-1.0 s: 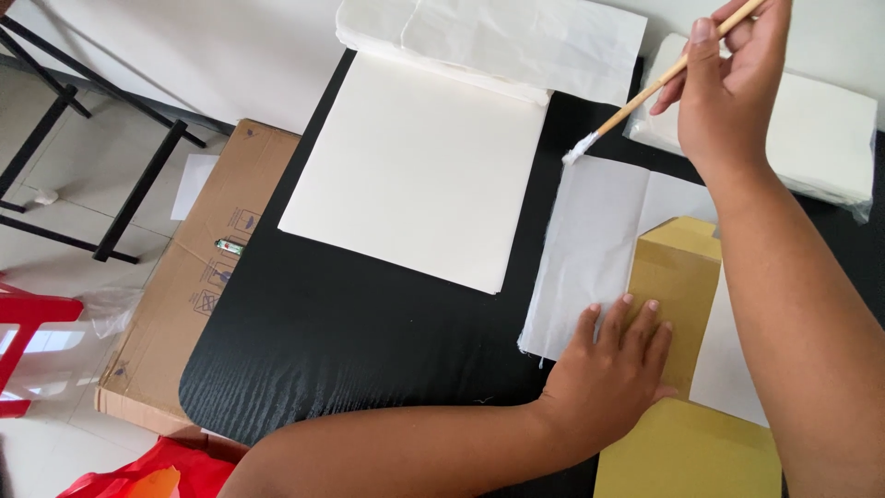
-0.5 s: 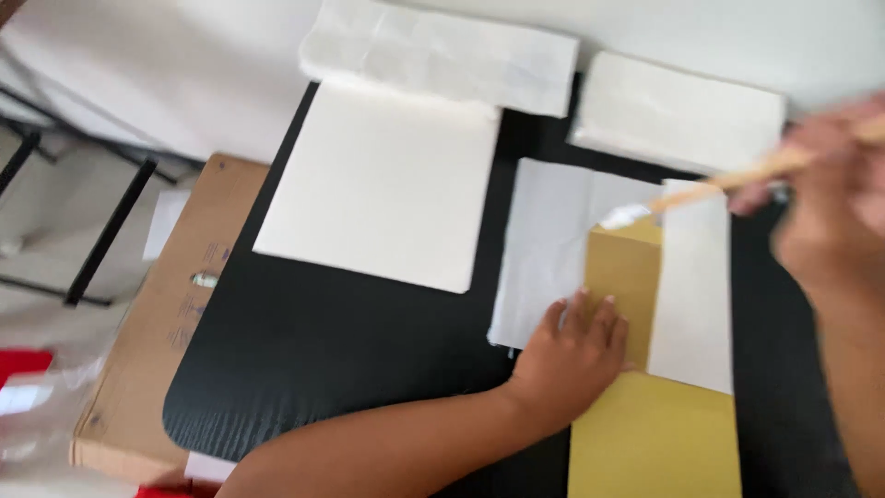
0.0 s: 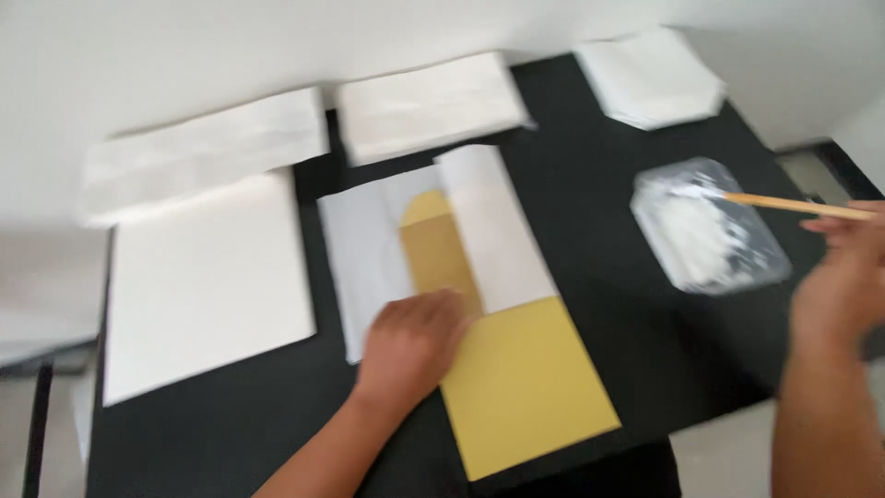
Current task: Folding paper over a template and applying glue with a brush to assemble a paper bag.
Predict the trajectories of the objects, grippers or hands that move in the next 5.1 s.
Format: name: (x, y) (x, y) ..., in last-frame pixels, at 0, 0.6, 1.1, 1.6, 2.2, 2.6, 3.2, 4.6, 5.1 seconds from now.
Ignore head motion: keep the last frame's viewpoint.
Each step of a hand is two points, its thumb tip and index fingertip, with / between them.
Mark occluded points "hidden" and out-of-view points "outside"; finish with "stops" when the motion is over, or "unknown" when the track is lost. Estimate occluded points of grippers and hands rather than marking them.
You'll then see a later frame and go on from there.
wooden-handled glue brush: (795, 206) (834, 314) (716, 255) stops
white paper sheet for bag: (431, 249) (431, 249) (431, 249) (435, 241) (438, 241) (438, 239) (434, 241) (459, 231) (459, 232)
left hand: (464, 319)/(456, 305) (465, 318)/(457, 295) (461, 312)/(451, 295) (448, 380)/(414, 364) (461, 389)/(420, 357) (481, 381)/(423, 343) (483, 366)/(437, 324) (429, 326)/(413, 266) (428, 313)/(417, 254)
right hand: (858, 220)/(847, 211) (776, 328)/(820, 291) outside/(873, 380) (485, 302)/(484, 261) (474, 271)/(475, 217) (457, 286)/(467, 237) (458, 283)/(466, 239) (496, 260)/(477, 238) (484, 253)/(460, 232)

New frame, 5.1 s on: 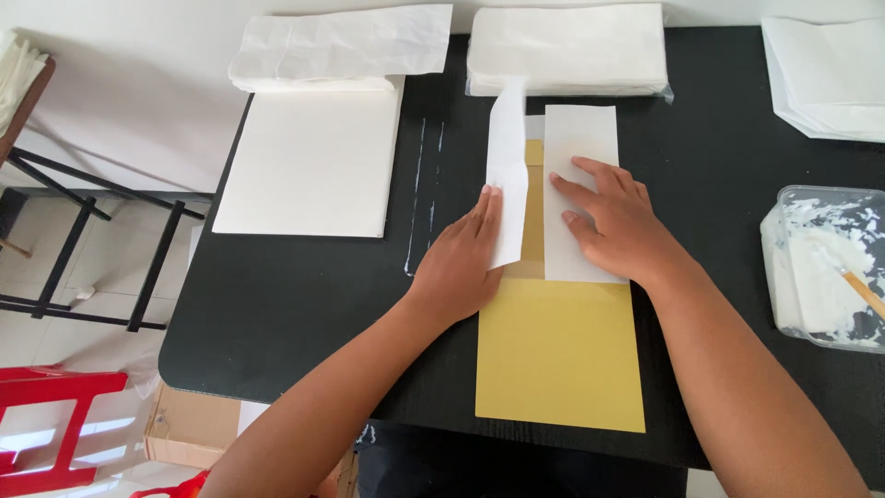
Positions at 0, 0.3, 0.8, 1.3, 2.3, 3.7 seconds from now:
left hand: (494, 256)/(500, 194) (500, 255)/(512, 201) (516, 262)/(524, 210) (557, 274)/(543, 215) (552, 245)/(564, 205) (570, 179)/(575, 134)
right hand: (570, 214)/(552, 186) (565, 209)/(549, 184) (568, 207)/(565, 175) (573, 209)/(571, 174) (580, 201)/(579, 175) (556, 219)/(570, 192)

